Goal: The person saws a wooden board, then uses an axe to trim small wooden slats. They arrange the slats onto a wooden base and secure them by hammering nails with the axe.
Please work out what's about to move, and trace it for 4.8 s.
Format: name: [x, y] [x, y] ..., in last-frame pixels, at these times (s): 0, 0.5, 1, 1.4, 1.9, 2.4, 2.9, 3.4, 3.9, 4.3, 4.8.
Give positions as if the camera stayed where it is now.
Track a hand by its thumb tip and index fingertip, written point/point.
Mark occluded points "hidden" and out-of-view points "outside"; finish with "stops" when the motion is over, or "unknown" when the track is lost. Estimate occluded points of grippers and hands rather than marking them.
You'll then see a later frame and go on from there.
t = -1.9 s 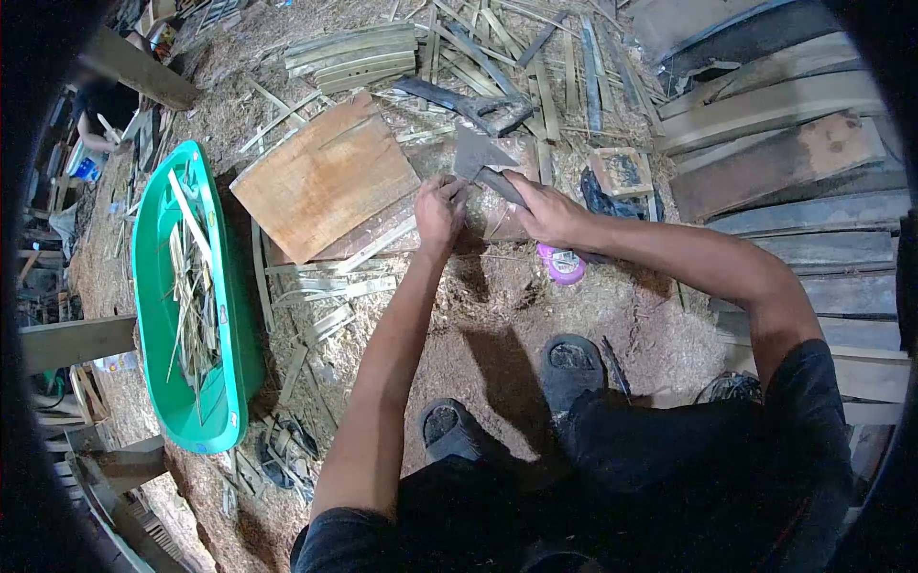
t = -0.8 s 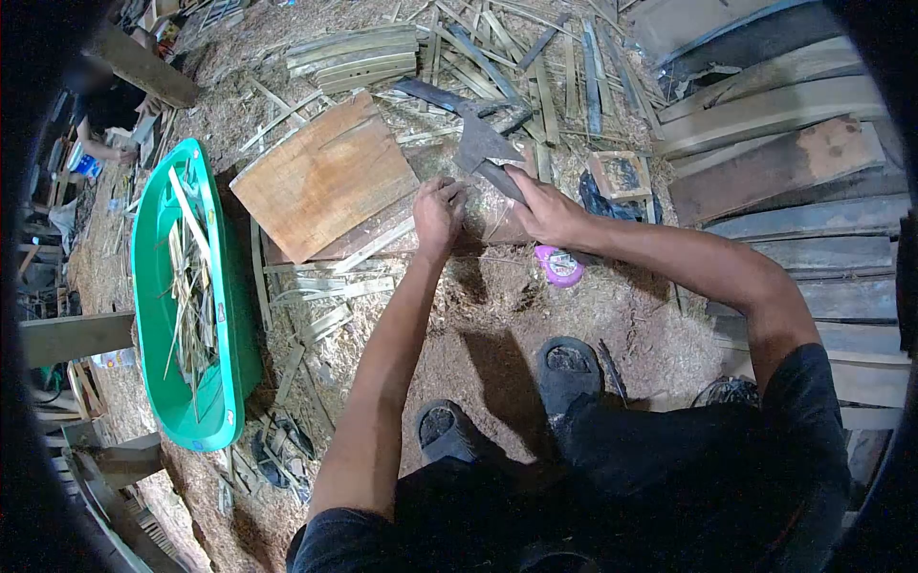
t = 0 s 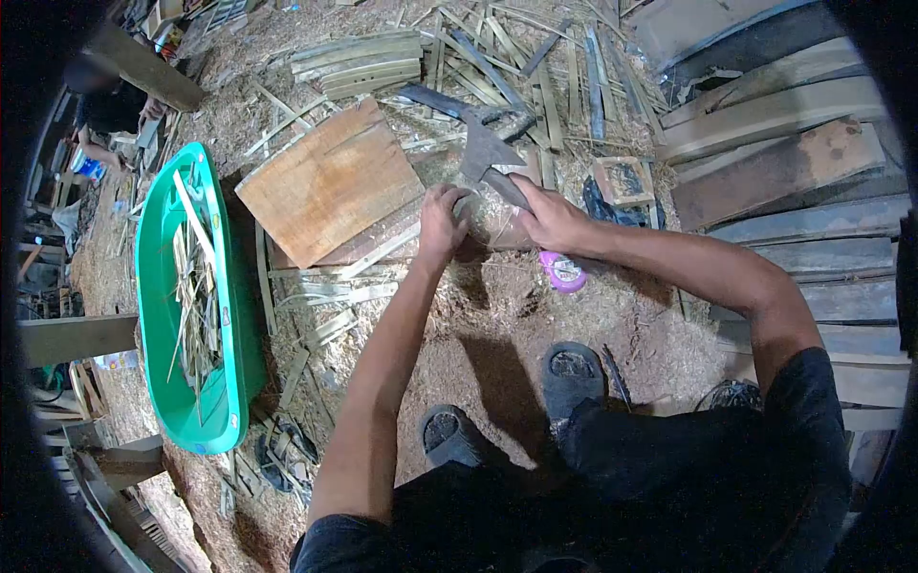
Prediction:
axe with dark handle: [505, 185] [503, 192] [504, 200] [517, 182] [512, 191] [519, 202] stops
wooden base with row of slats: [330, 182] [330, 182] [330, 182] [330, 182] [330, 182] [330, 182] [335, 181] [293, 181] stops
pointed wooden slat: [400, 236] [400, 237] [400, 238] [403, 239] [348, 268] [291, 190] [397, 65] [353, 76] [323, 125] [311, 148] [314, 141]
left hand: [469, 207]/[467, 193] [469, 202]/[464, 195] [465, 207]/[465, 195] [465, 203]/[466, 189] [415, 206]/[417, 197] [391, 179]/[401, 158] [320, 153]/[304, 125] [332, 227]/[322, 208] [353, 260]/[340, 243] [357, 261]/[344, 245] [355, 252]/[339, 242]
right hand: [520, 210]/[509, 174] [519, 213]/[509, 175] [523, 220]/[510, 186] [524, 206]/[524, 168] [504, 203]/[507, 169] [414, 173]/[405, 182] [396, 126]/[390, 112] [360, 157]/[356, 146] [361, 201]/[355, 177] [356, 216]/[352, 197] [358, 209]/[351, 192]

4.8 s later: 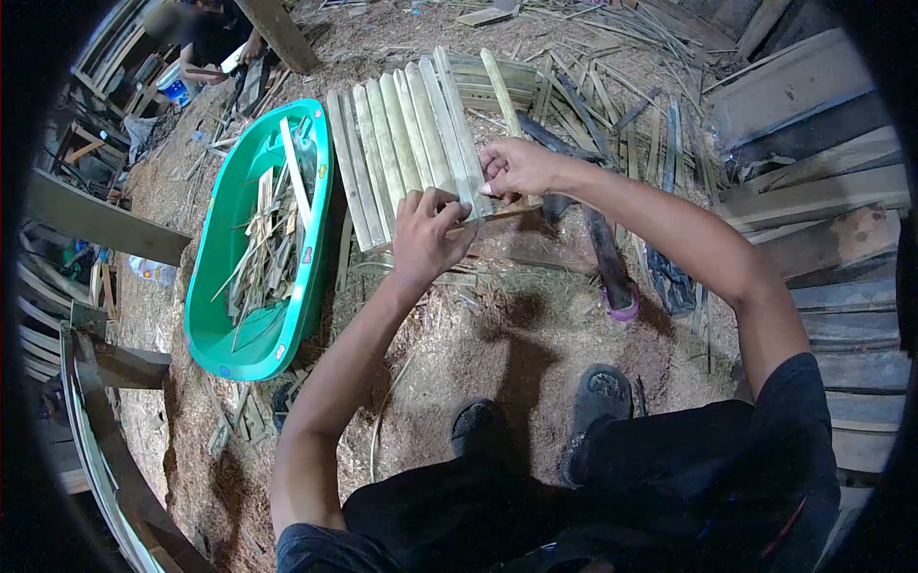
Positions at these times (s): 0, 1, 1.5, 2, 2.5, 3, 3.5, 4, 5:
axe with dark handle: [600, 232] [600, 232] [600, 232] [600, 232] [600, 232] [602, 236] [607, 213] [538, 162] [510, 161]
pointed wooden slat: [460, 129] [461, 133] [460, 131] [459, 124] [457, 119] [462, 119] [460, 118] [455, 114] [439, 77]
left hand: [472, 226]/[463, 213] [472, 225]/[481, 199] [472, 223]/[480, 202] [480, 205]/[477, 189] [473, 183]/[467, 171] stops
right hand: [482, 194]/[477, 180] [485, 195]/[487, 184] [484, 195]/[486, 186] [479, 183]/[478, 172] [475, 163]/[474, 158] [588, 209]/[601, 195] [592, 199]/[597, 198] [509, 158]/[518, 147] [504, 168]/[501, 143]

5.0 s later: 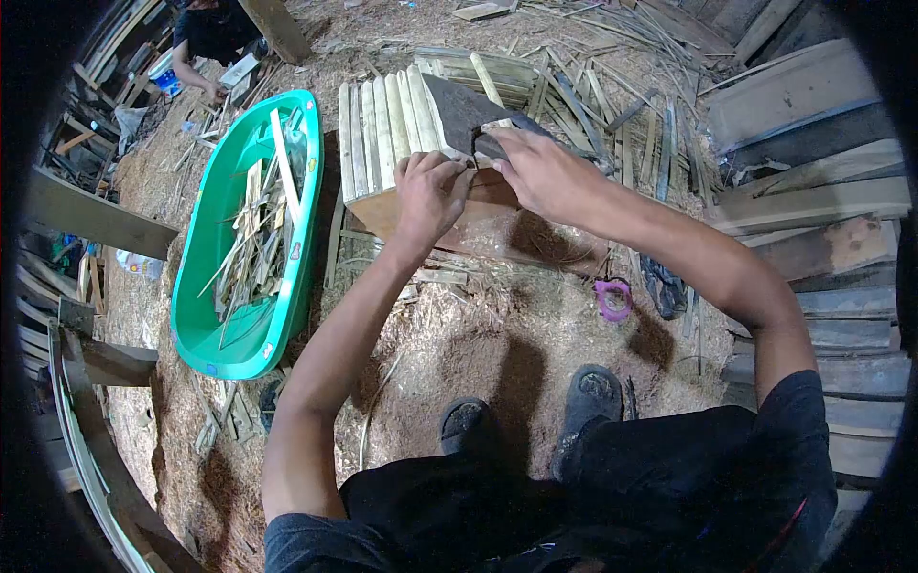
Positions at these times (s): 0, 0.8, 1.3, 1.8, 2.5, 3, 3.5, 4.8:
axe with dark handle: [509, 159] [519, 161] [516, 167] [594, 171] [579, 208] stops
wooden base with row of slats: [417, 152] [418, 140] [417, 143] [421, 151] [420, 151] [426, 133] [428, 143] [422, 149]
pointed wooden slat: [438, 70] [453, 111] [461, 142] [469, 174] [463, 175] [555, 64] [464, 121] [458, 125]
left hand: [467, 175]/[461, 167] [469, 189]/[460, 179] [465, 200]/[458, 183] [475, 239]/[483, 216] [475, 241]/[478, 226] [462, 179]/[450, 152] [449, 173]/[449, 161] [470, 205]/[469, 193]
right hand: [502, 166]/[500, 140] [499, 166]/[509, 145] [484, 168]/[491, 162] [581, 159]/[586, 149] [476, 164]/[483, 173] [549, 72]/[541, 76] [466, 130]/[471, 141] [459, 138]/[457, 144]

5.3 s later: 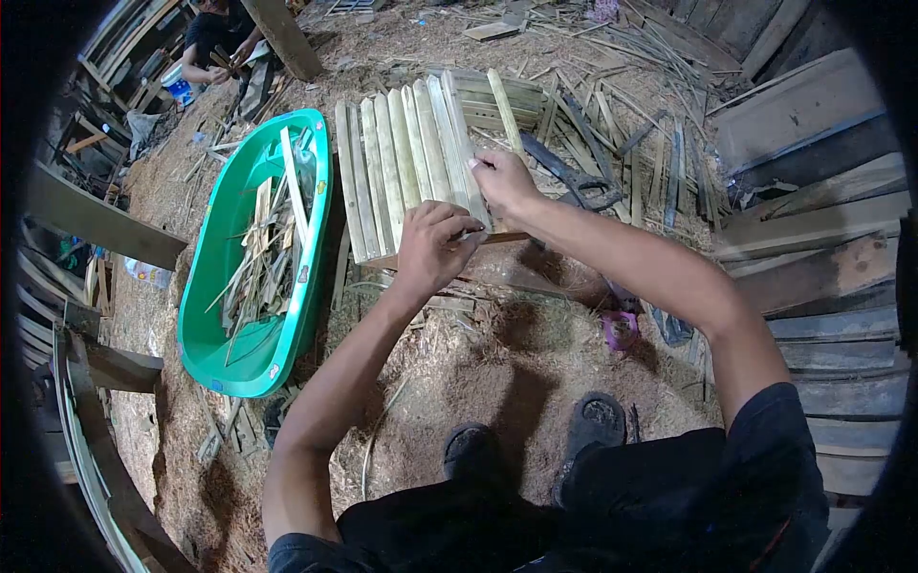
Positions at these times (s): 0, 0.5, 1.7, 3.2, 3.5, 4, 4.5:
axe with dark handle: [611, 284] [611, 284] [587, 245] [505, 214] [502, 207] [509, 221] [506, 206]
pointed wooden slat: [466, 146] [464, 146] [464, 143] [454, 118] [452, 111] [458, 136] [459, 133]
left hand: [478, 238]/[475, 226] [478, 237]/[475, 225] [476, 218]/[470, 209] [475, 222]/[472, 201] [477, 218]/[473, 198] [473, 220]/[472, 199] [474, 222]/[462, 186]
right hand: [468, 160]/[464, 163] [467, 162]/[467, 170] [562, 218]/[566, 201] [513, 226]/[506, 203] [508, 215]/[512, 203] [518, 228]/[512, 213] [514, 218]/[505, 198]

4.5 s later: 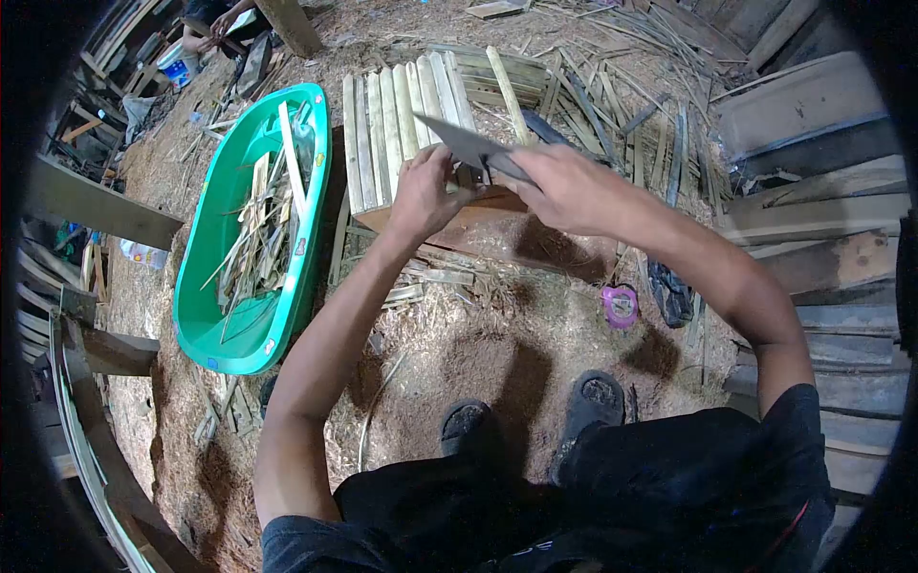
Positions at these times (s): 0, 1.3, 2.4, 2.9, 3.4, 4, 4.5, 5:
axe with dark handle: [514, 166] [541, 171] [520, 165] [519, 195] [528, 190] [531, 206] [530, 223] [610, 249]
pointed wooden slat: [462, 103] [465, 115] [452, 67] [463, 111] [462, 113] [464, 115] [464, 119] [467, 124]
left hand: [476, 192]/[465, 156] [480, 202]/[465, 144] [476, 205]/[465, 154] [476, 206]/[465, 154] [476, 205]/[465, 155] [477, 218]/[464, 168] stops
right hand: [518, 186]/[509, 166] [534, 179]/[534, 165] [518, 181]/[514, 159] [525, 206]/[529, 196] [528, 202]/[526, 187] [519, 217]/[517, 193] [526, 234]/[526, 217] [604, 241]/[610, 220]

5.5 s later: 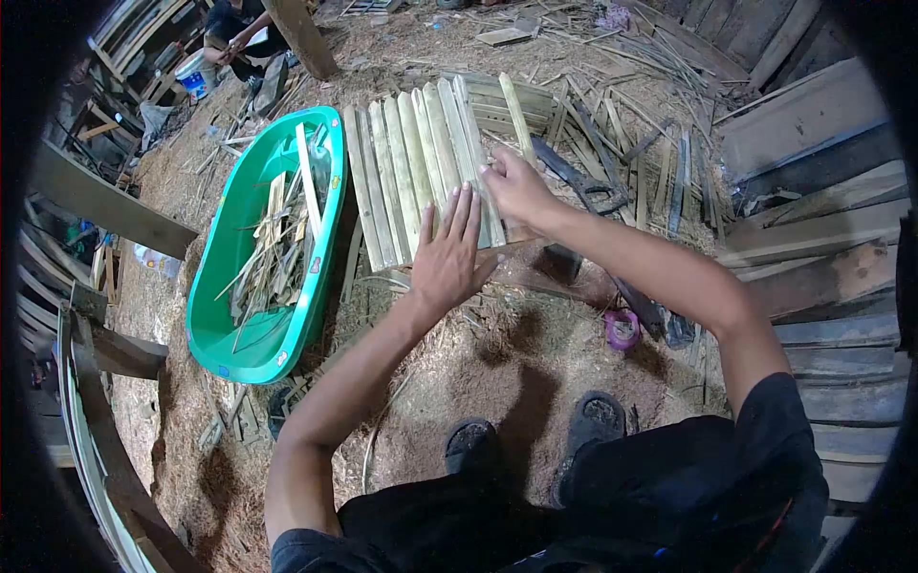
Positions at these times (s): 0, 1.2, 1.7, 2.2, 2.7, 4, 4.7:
left hand: [499, 256]/[473, 196] [378, 199]/[388, 195] [381, 211]/[393, 204] [371, 195]/[392, 196] [374, 189]/[381, 194] [372, 187]/[385, 183] [368, 187]/[391, 186]
right hand: [482, 172]/[488, 163] [462, 174]/[457, 173] [465, 179]/[458, 180] [466, 180]/[459, 180] [466, 181]/[460, 180] [468, 180]/[459, 180] [475, 172]/[460, 186]

